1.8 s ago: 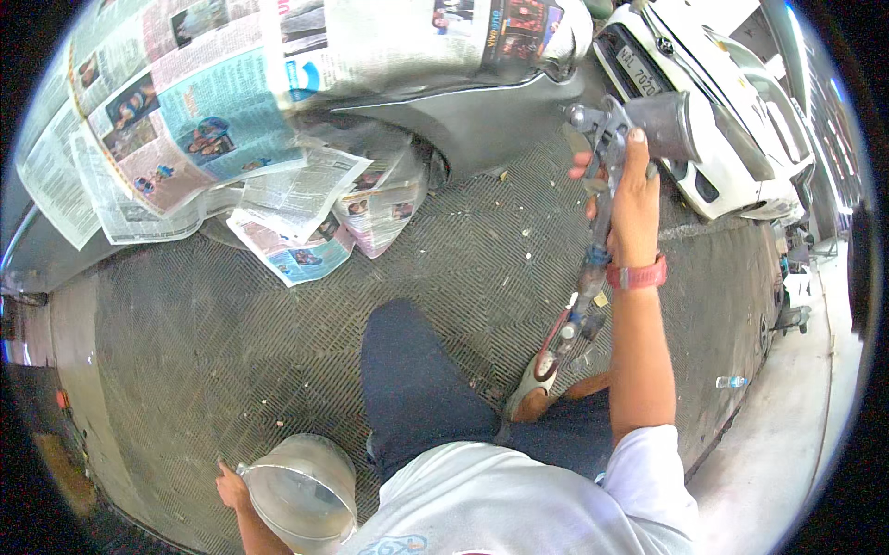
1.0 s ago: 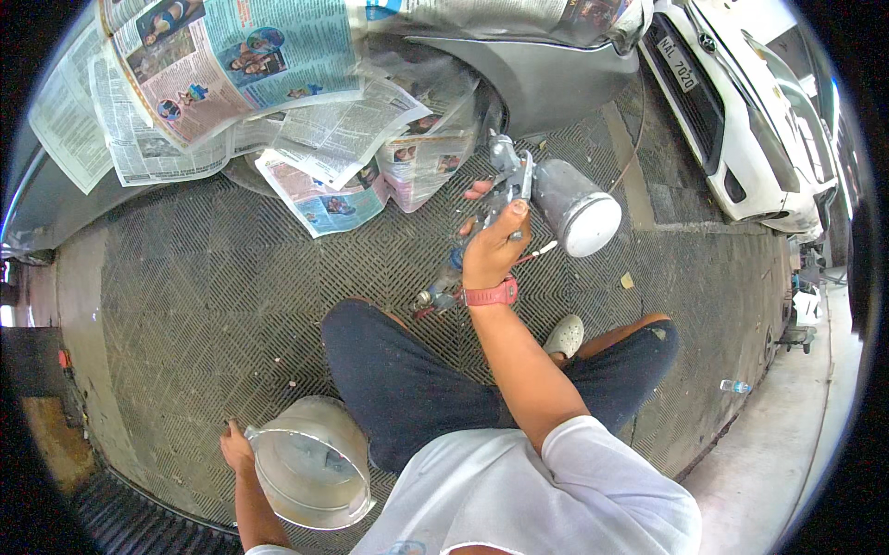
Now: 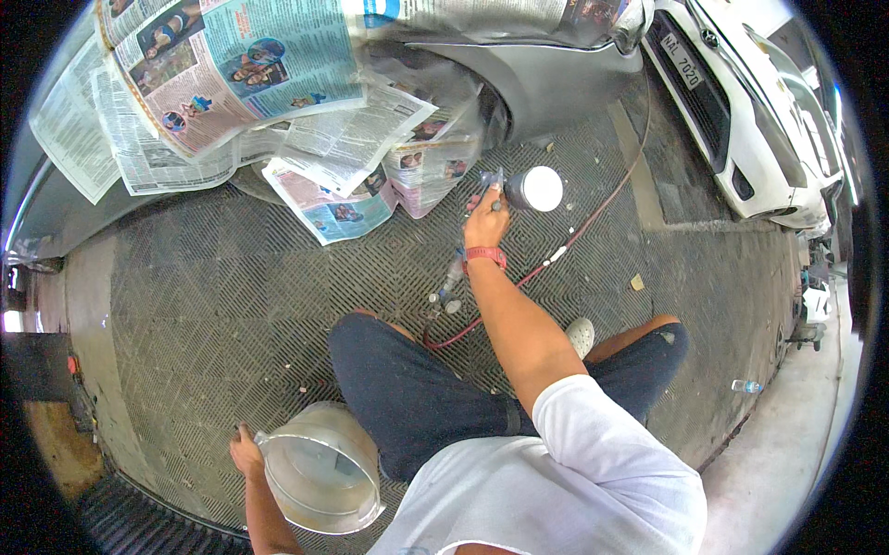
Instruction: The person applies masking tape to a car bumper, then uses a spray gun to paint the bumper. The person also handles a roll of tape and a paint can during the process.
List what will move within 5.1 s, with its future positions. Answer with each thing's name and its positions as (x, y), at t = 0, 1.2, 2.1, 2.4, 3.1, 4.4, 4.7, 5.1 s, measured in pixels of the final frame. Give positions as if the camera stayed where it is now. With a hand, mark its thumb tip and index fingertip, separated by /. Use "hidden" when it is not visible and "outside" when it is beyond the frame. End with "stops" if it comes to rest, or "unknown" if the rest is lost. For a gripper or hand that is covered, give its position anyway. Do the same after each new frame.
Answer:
metal spray gun with paint cup: (503, 194) (523, 191) (523, 185) (517, 188) (514, 182) (524, 140) (630, 146) (704, 129)
right hand: (495, 183)/(483, 189) (505, 184)/(500, 173) (506, 173)/(501, 171) (502, 176)/(496, 178) (499, 172)/(494, 176) (535, 160)/(482, 145) (661, 161)/(595, 143) (722, 127)/(678, 121)

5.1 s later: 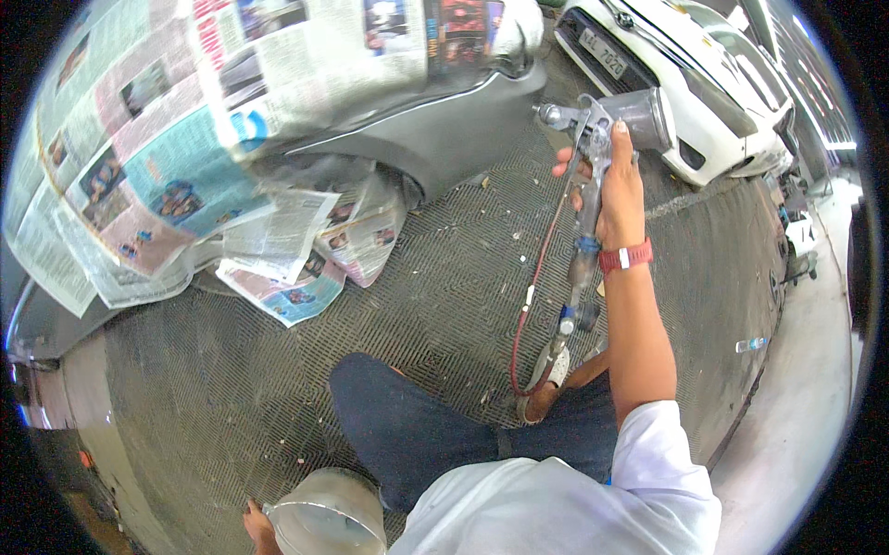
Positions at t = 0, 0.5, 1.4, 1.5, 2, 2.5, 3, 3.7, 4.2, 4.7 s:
metal spray gun with paint cup: (604, 132) (624, 125) (600, 54) (599, 51) (600, 28) (585, 15) outside outside (589, 31) (570, 6)
red air hose: (522, 326) (522, 326) (522, 326) (522, 326) (522, 326) (686, 264) (689, 257) (662, 254) (677, 280) (647, 262)
left hand: (253, 499)/(253, 509) (419, 381)/(404, 361) (600, 414)/(570, 439) (598, 414)/(569, 441) (632, 268)/(609, 303) (724, 154)/(700, 164) (710, 211)/(700, 223) (698, 211)/(690, 224) (706, 219)/(696, 237) (694, 209)/(689, 226)
right hand: (622, 123)/(575, 133) (638, 119)/(598, 126) (604, 53)/(599, 79) (603, 49)/(598, 75) (605, 25)/(598, 45) (586, 9)/(581, 30) outside outside/(565, 10) (594, 26)/(592, 50) (568, 1)/(565, 23)

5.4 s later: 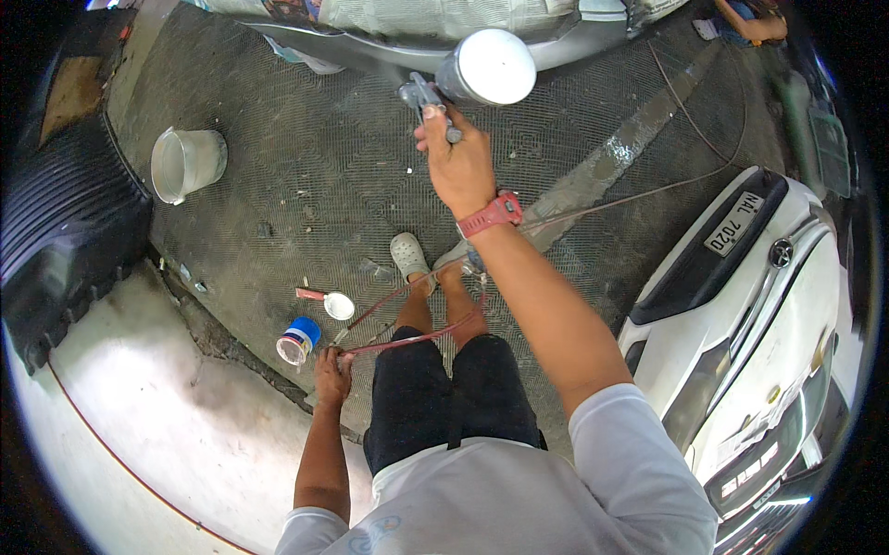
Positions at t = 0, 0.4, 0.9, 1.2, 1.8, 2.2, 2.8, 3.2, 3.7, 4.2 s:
metal spray gun with paint cup: (447, 94) (547, 144) (540, 164) (449, 151) (541, 186) (454, 156) (511, 171) (509, 152) (624, 135) (569, 147)
red air hose: (410, 340) (422, 337) (407, 330) (396, 329) (394, 313) (398, 309) (441, 242) (451, 255) (486, 249) (467, 249)
left hand: (353, 355)/(340, 351) (369, 351)/(355, 348) (362, 348)/(347, 347) (353, 354)/(340, 352) (353, 338)/(339, 338) (363, 328)/(349, 327) (414, 241)/(397, 233) (414, 246)/(396, 238) (444, 243)/(432, 237) (416, 244)/(407, 238)
right hand: (429, 111)/(427, 115) (543, 152)/(520, 158) (528, 177)/(516, 171) (437, 169)/(442, 145) (523, 192)/(513, 184) (449, 175)/(450, 153) (509, 192)/(500, 161) (508, 165)/(492, 148) (630, 139)/(605, 124) (568, 154)/(548, 140)

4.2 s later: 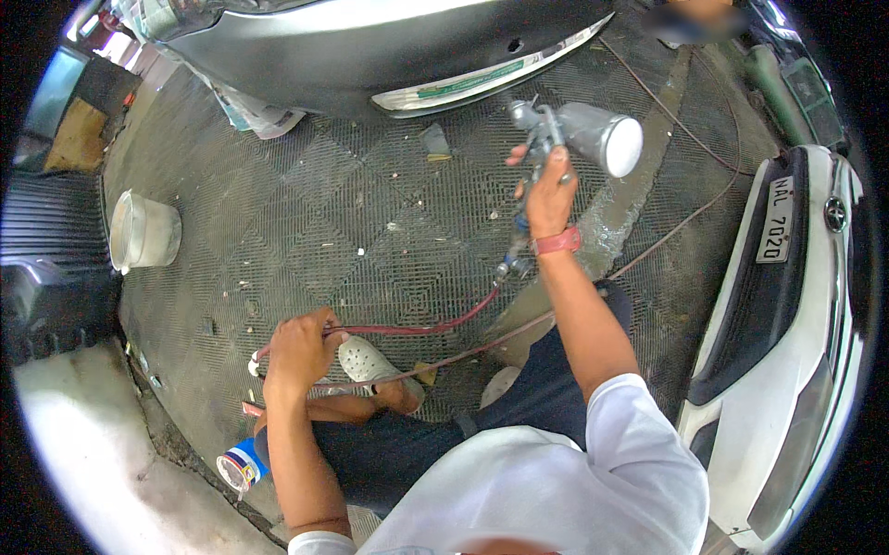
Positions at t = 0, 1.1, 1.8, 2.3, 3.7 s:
metal spray gun with paint cup: (558, 139) (584, 128) (637, 97) (578, 99) (643, 63)
red air hose: (410, 330) (421, 320) (430, 336) (432, 354) (426, 333)
left hand: (342, 336)/(330, 327) (359, 343)/(352, 329) (331, 336)/(328, 327) (353, 342)/(347, 335) (336, 340)/(323, 333)
right hand: (558, 145)/(525, 141) (588, 130)/(552, 131) (647, 92)/(606, 98) (595, 97)/(549, 113) (646, 50)/(605, 56)

